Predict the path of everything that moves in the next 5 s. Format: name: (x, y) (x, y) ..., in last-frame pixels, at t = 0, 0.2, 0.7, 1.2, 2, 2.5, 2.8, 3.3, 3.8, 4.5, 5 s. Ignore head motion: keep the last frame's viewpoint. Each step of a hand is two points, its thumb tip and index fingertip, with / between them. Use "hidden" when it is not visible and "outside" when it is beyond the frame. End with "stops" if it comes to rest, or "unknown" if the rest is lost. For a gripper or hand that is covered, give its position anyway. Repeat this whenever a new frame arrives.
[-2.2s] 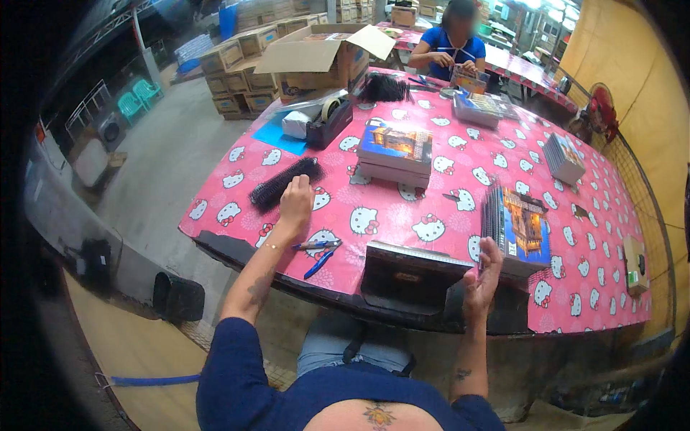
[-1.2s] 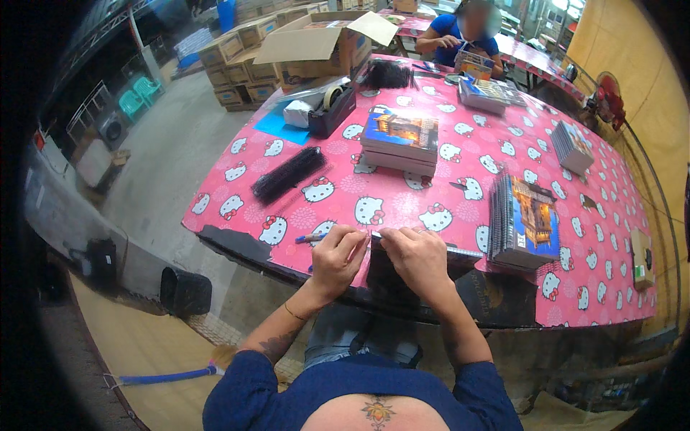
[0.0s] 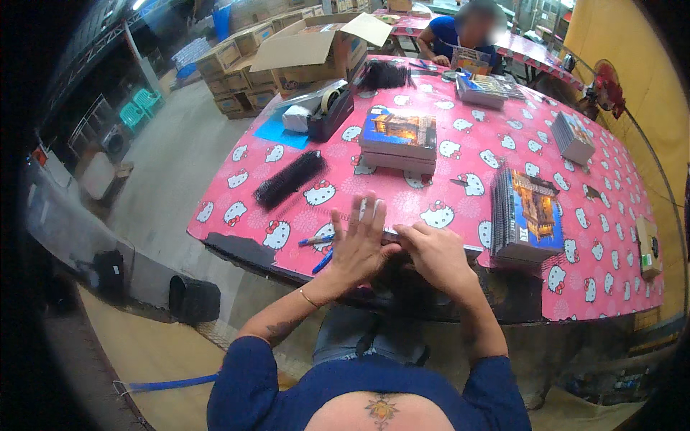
notebook with blue castle cover: (420, 252) (418, 250) (415, 250) (420, 255) (415, 253) (411, 249) (408, 247) (400, 248) (404, 247) (432, 249) (432, 247)
blue-handled pliers: (322, 249) (322, 249) (322, 249) (322, 249) (322, 249) (322, 249) (322, 249) (322, 249) (322, 249) (331, 236) (372, 252)
black spiral coil: (350, 231) (351, 231) (352, 228) (373, 235) (370, 233) (371, 231) (379, 230) (392, 228) (405, 233) (433, 233) (433, 233)
left hand: (398, 256)/(378, 212) (400, 262)/(383, 215) (409, 284)/(396, 238) (408, 313)/(409, 274) (415, 265)/(411, 218) (429, 240)/(420, 190) unknown
right hand: (404, 244)/(401, 232) (425, 248)/(419, 236) (416, 243)/(416, 231) (450, 258)/(476, 216) (429, 256)/(437, 248) (437, 260)/(431, 249) (432, 258)/(428, 244) (432, 260)/(428, 252) (434, 262)/(436, 248) (396, 230)/(399, 214) (396, 229)/(399, 222)

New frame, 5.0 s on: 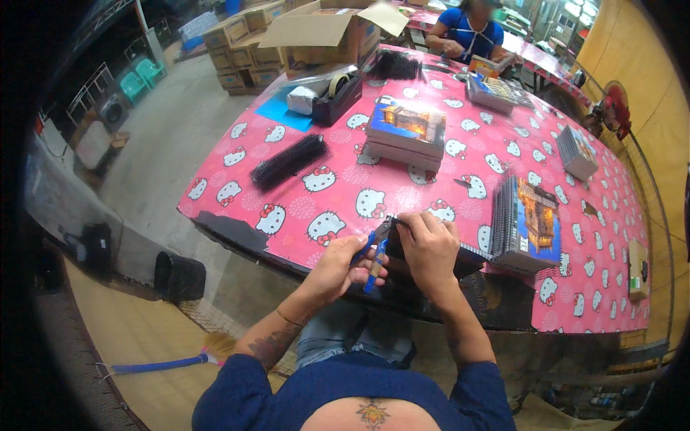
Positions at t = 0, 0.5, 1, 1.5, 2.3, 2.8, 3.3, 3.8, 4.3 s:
notebook with blue castle cover: (433, 248) (432, 246) (549, 191) (535, 216) stops
blue-handled pliers: (375, 248) (342, 228) stops
black spiral coil: (437, 234) (435, 232) (514, 178) (511, 208) (517, 210) stops
left hand: (360, 235)/(380, 244) (356, 234)/(357, 215) (531, 183)/(531, 167) (519, 206)/(512, 190) (397, 145)/(408, 137) (400, 146)/(403, 137) (406, 124)/(407, 119) (414, 148)/(414, 136) (416, 147)/(413, 136)
right hand: (401, 226)/(405, 219) (531, 228)/(543, 213) (553, 254)/(555, 247) (545, 243)/(548, 235) (504, 245)/(506, 236) (429, 243)/(431, 237) (429, 243)/(432, 236) (448, 156)/(449, 153) (449, 150)/(451, 142)

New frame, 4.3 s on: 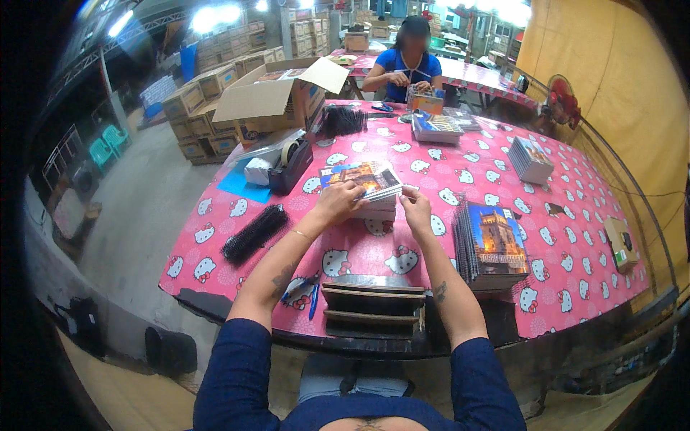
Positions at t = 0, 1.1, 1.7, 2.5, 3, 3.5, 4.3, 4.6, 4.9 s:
notebook with blue castle cover: (361, 181) (425, 257) (410, 271) (369, 293) (396, 297) stops
black spiral coil: hidden hidden hidden hidden (267, 238) (337, 281) (334, 280) (318, 281) (299, 279)
left hand: (367, 202)/(363, 191) (414, 239)/(428, 223) (407, 268)/(419, 250) (332, 304)/(315, 280) (276, 236)/(273, 226) (330, 293)/(335, 290) (340, 284)/(339, 275) (339, 280)/(336, 268) (347, 284)/(349, 272)
right hand: (400, 195)/(401, 187) (430, 281)/(432, 271) (414, 287)/(416, 272) (396, 295)/(406, 272) (425, 299)/(434, 286) (357, 283)/(355, 273) (355, 277)/(359, 272) (354, 283)/(356, 278) (361, 283)/(359, 275)

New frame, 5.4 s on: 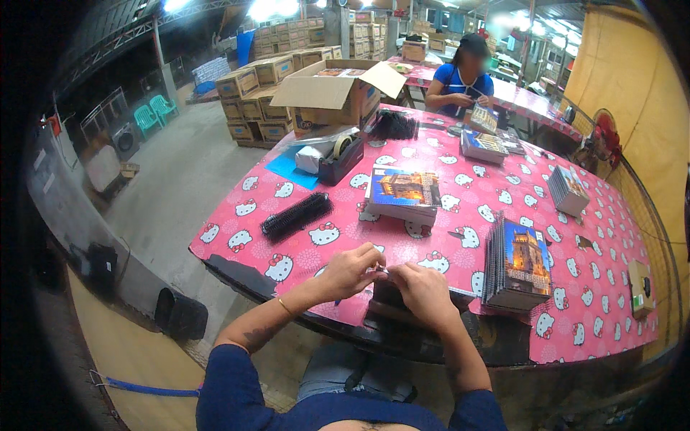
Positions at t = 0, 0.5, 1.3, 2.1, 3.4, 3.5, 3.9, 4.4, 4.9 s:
notebook with blue castle cover: (426, 293) (424, 293) (425, 294) (421, 288) (424, 290) (424, 289) (419, 292) (407, 290) (402, 285)
black spiral coil: (350, 267) (347, 263) (346, 264) (359, 264) (371, 265) (380, 266) (384, 270) (386, 272) (392, 268)
left hand: (384, 273)/(384, 263) (375, 271)/(375, 261) (382, 276)/(385, 263) (397, 284)/(390, 246) (406, 321)/(408, 276) (404, 333)/(408, 291) (411, 303)/(412, 260) (407, 314)/(414, 270) (428, 304)/(432, 259)
right hand: (395, 279)/(394, 274) (382, 271)/(385, 267) (398, 283)/(402, 276) (417, 287)/(417, 275) (425, 290)/(423, 280) (423, 290)/(422, 279) (437, 299)/(444, 287) (422, 298)/(424, 285) (425, 299)/(421, 289)

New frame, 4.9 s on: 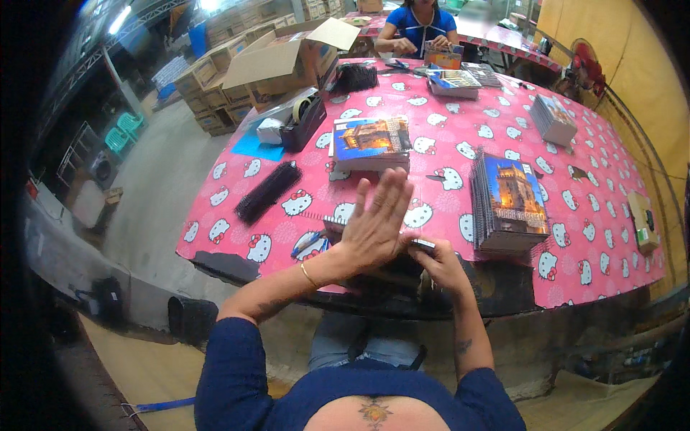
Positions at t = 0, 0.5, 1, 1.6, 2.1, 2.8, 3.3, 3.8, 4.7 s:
notebook with blue castle cover: (379, 242) (383, 239) (398, 250) (394, 244) (414, 220) (516, 194) stops
notebook with blue castle cover: (372, 139) (372, 139) (372, 139) (372, 139) (372, 139) (372, 139) (365, 136) (431, 217) (403, 248)
blue-handled pliers: (313, 245) (313, 245) (323, 244) (328, 253) (309, 253) stops
black spiral coil: (361, 227) (384, 228) (396, 237) (394, 231) (426, 198) (495, 194) (490, 190) stops
left hand: (415, 258)/(410, 209) (397, 277)/(384, 239) (330, 253)/(320, 232) (319, 245)/(337, 251) (312, 257)/(310, 242) (364, 167)/(365, 151) (344, 161)/(352, 148) (394, 193)/(410, 178) (303, 199)/(296, 186)
right hand: (410, 254)/(404, 243) (411, 254)/(411, 238) (358, 276)/(352, 252) (358, 231)/(359, 222) (449, 213)/(451, 195) (535, 197)/(550, 188) (441, 225)/(447, 202) (453, 239)/(459, 219) (423, 255)/(436, 229)

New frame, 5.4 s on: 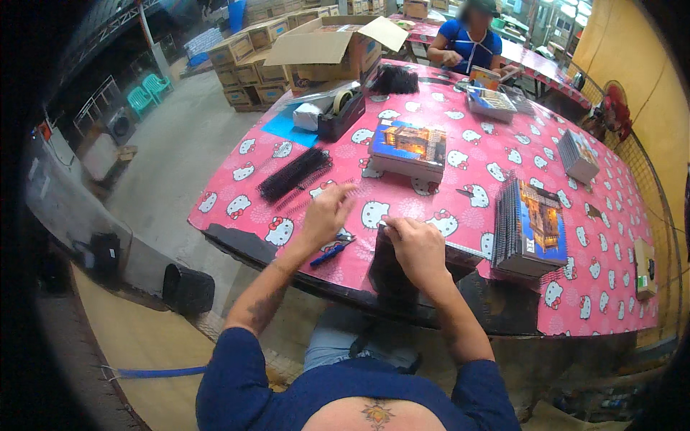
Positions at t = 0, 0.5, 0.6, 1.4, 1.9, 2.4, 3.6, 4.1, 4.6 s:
black spiral coil: (334, 197) (256, 153) (256, 151) hidden hidden hidden hidden hidden hidden
black spiral coil: hidden hidden hidden (310, 198) (374, 229) (374, 228) (343, 219) (343, 217) (356, 222)
left hand: (354, 201)/(356, 188) (253, 155)/(252, 155) (251, 157)/(250, 158) (330, 197)/(321, 181) (373, 231)/(374, 221) (375, 231)/(373, 221) (381, 232)/(383, 217) (386, 234)/(388, 217) (400, 255)/(386, 207)
right hand: (388, 230)/(390, 225) (392, 234)/(395, 228) (394, 237)/(397, 231) (392, 231)/(394, 222) (391, 230)/(395, 225) (390, 229)/(395, 225) (395, 232)/(397, 224) (406, 237)/(407, 227) (411, 237)/(410, 230)

